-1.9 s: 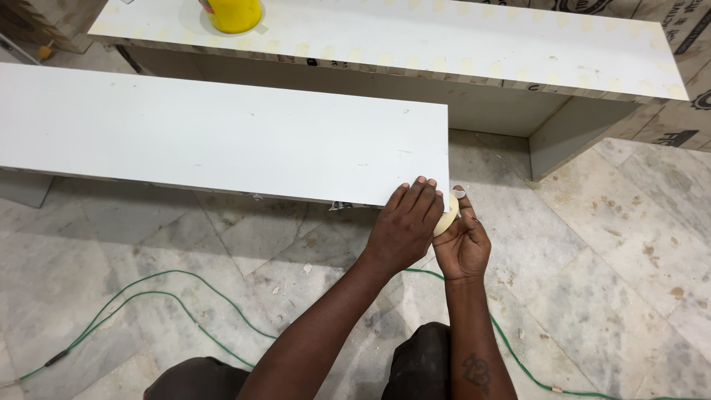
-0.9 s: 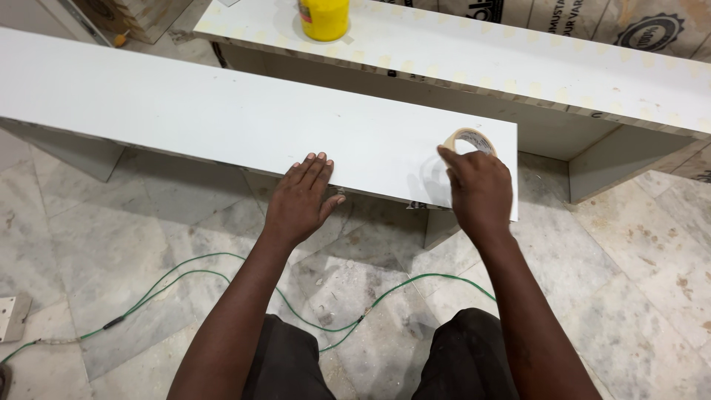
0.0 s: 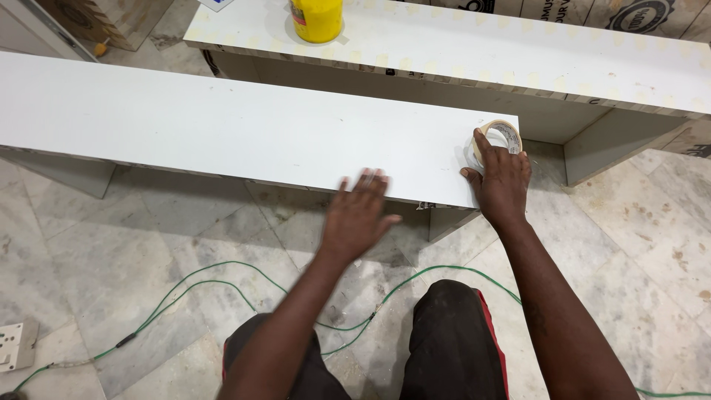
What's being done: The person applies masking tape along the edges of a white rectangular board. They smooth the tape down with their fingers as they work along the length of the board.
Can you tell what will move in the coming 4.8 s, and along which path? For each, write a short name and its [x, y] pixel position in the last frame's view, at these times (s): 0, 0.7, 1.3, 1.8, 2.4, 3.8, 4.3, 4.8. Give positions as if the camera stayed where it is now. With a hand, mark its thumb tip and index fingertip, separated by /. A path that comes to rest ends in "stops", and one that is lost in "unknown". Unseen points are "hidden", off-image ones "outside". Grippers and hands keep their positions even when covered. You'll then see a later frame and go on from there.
masking tape roll: [498, 140] [410, 229] [456, 239] [550, 184] [559, 133] [528, 164] [522, 173] [512, 173]
left hand: [397, 218]/[384, 178] [377, 216]/[366, 199] [451, 225]/[441, 228] [525, 165]/[518, 164] [529, 121]/[525, 125] [514, 120]/[507, 110] [515, 119]/[511, 120] [509, 138]/[509, 128]
right hand: [463, 174]/[478, 135] [414, 236]/[418, 206] [449, 242]/[454, 209] [546, 190]/[551, 169] [564, 130]/[554, 132] [527, 144]/[512, 148] [515, 152]/[509, 159] [492, 152]/[490, 158]

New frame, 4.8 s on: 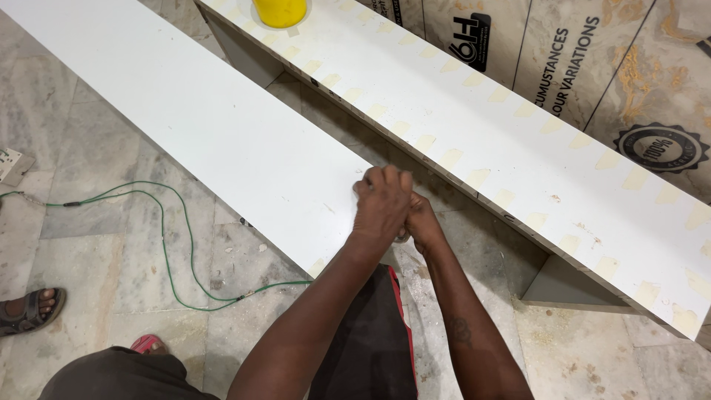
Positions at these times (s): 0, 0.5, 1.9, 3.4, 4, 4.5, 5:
masking tape roll: [402, 232] [412, 227] [392, 221] [299, 310] [333, 264] [296, 276] [308, 272]
white rectangular board with supports: [187, 111] [187, 111] [187, 111] [178, 190] [164, 188] stops
left hand: [392, 193]/[389, 183] [395, 192]/[391, 180] [365, 193]/[375, 176] [174, 287]/[174, 278] [184, 276]/[162, 262] [279, 268]/[279, 275] [274, 282]/[264, 295]
right hand: [393, 201]/[388, 206] [393, 181]/[383, 181] [396, 201]/[394, 193] [290, 286]/[307, 269] [329, 258]/[319, 244] [286, 276]/[272, 247] [298, 278]/[302, 267]

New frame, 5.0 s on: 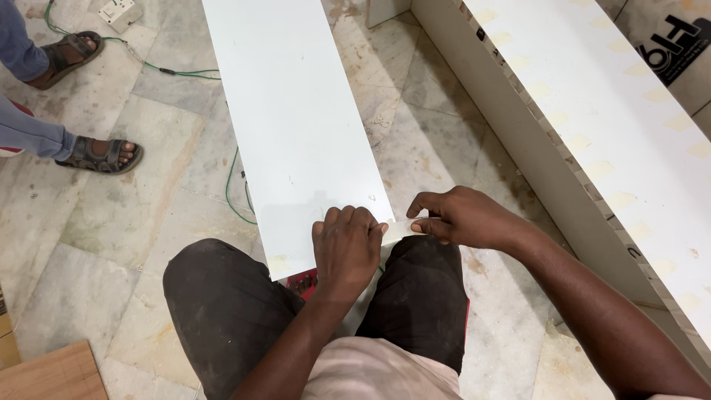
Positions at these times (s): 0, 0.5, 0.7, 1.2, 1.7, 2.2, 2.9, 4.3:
masking tape roll: [422, 228] [422, 229] [420, 229] [427, 240] [413, 253] [372, 269] [363, 273] [394, 254]
white rectangular board with supports: [289, 94] [289, 94] [289, 94] [289, 94] [289, 94] [289, 94] [289, 94] [287, 75]
left hand: [385, 225]/[371, 234] [384, 232]/[372, 239] [383, 232]/[371, 240] [388, 240]/[382, 209] [393, 237]/[424, 236] [384, 237]/[401, 233] [381, 239]/[393, 236] [289, 192]/[249, 151]
right hand: [414, 230]/[414, 220] [414, 230]/[412, 222] [412, 231]/[411, 223] [418, 231]/[409, 229] [407, 231]/[408, 232] [388, 239]/[381, 235] [384, 252]/[377, 251] [394, 230]/[414, 229]

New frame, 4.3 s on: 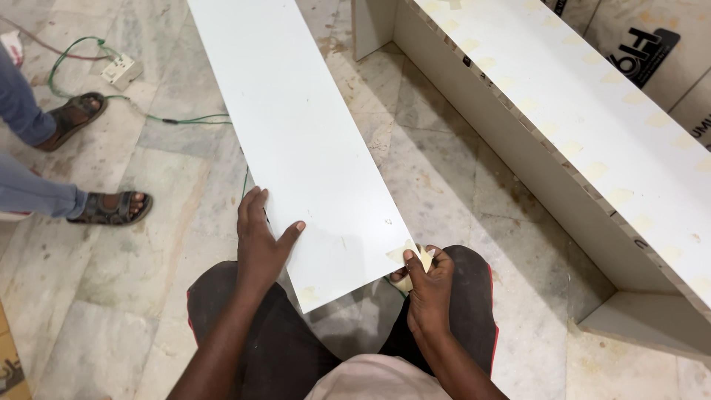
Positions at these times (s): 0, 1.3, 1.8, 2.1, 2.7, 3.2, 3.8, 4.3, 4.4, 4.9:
masking tape roll: [409, 274] [447, 213] [456, 216] [440, 282] [388, 310] [406, 286] [402, 287] [400, 293] [400, 293] [394, 286]
white rectangular board with supports: [294, 117] [243, 45] [250, 40] [261, 57] stops
left hand: [303, 224]/[262, 189] [356, 176]/[360, 177] [366, 188]/[363, 186] [361, 266]/[357, 260] [382, 279]/[373, 283] [388, 227]/[375, 229] [384, 226]/[379, 211] [380, 232]/[385, 225] [379, 247]/[390, 237] [387, 270]/[385, 238]
right hand: [406, 251]/[425, 248] [450, 171]/[460, 170] [472, 179]/[468, 181] [438, 286]/[443, 259] [378, 305]/[402, 256] [404, 276]/[411, 259] [401, 275]/[404, 264] [407, 279]/[401, 274] [406, 280]/[401, 275] [399, 269]/[394, 266]

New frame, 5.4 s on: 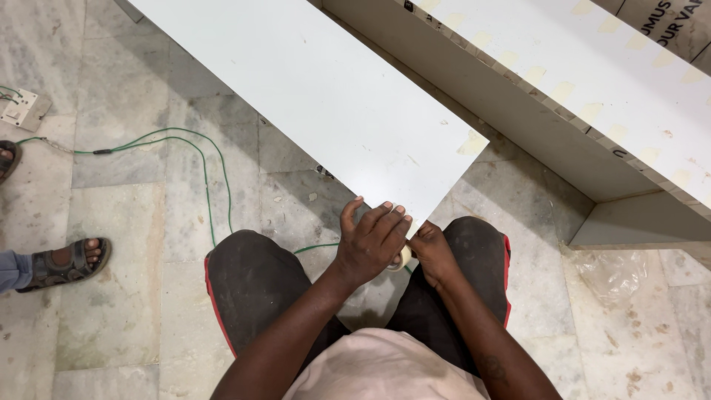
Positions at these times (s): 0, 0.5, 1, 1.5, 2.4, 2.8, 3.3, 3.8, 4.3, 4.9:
masking tape roll: [400, 257] [347, 214] [347, 219] [338, 265] [444, 243] [440, 254] [456, 255] [453, 246] [443, 245] [429, 247]
left hand: [406, 237]/[406, 219] [405, 222]/[405, 219] [399, 226]/[392, 230] [393, 221]/[394, 224] [374, 231]/[389, 211] [436, 239]/[420, 227] [421, 201]/[409, 204] [417, 195]/[409, 195] [420, 196]/[403, 175] [419, 190]/[403, 173]
right hand: [399, 232]/[394, 227] [396, 222]/[385, 214] [393, 222]/[385, 216] [354, 233]/[346, 231] [439, 249]/[453, 219] [432, 257]/[430, 216] [454, 244]/[448, 224] [453, 231]/[443, 220] [441, 229]/[432, 223] [430, 223]/[425, 232]

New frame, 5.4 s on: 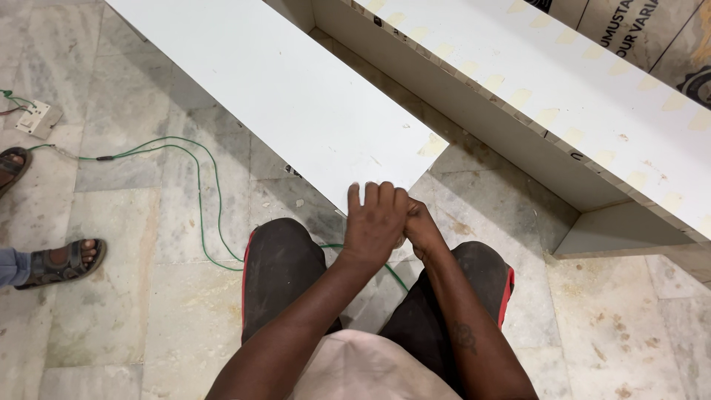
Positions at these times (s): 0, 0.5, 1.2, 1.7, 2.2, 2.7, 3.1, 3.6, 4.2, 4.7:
masking tape roll: [401, 240] [398, 232] [394, 220] [415, 222] [432, 216] [434, 209] [437, 207] [438, 208] [435, 210] [417, 216]
left hand: [389, 213]/[392, 203] [391, 204]/[402, 188] [385, 188]/[387, 181] [400, 195]/[394, 183] [426, 190]/[413, 194] [403, 163]/[396, 165] [401, 162]/[394, 163] [402, 161]/[395, 162] [402, 163]/[392, 148] [398, 161]/[384, 142]
right hand: [387, 212]/[384, 212] [391, 191]/[383, 198] [415, 202]/[403, 194] [411, 215]/[418, 194] [429, 216]/[432, 179] [440, 194]/[434, 186] [441, 189]/[436, 184] [435, 190]/[433, 184] [430, 192]/[428, 186] [414, 193]/[414, 200]

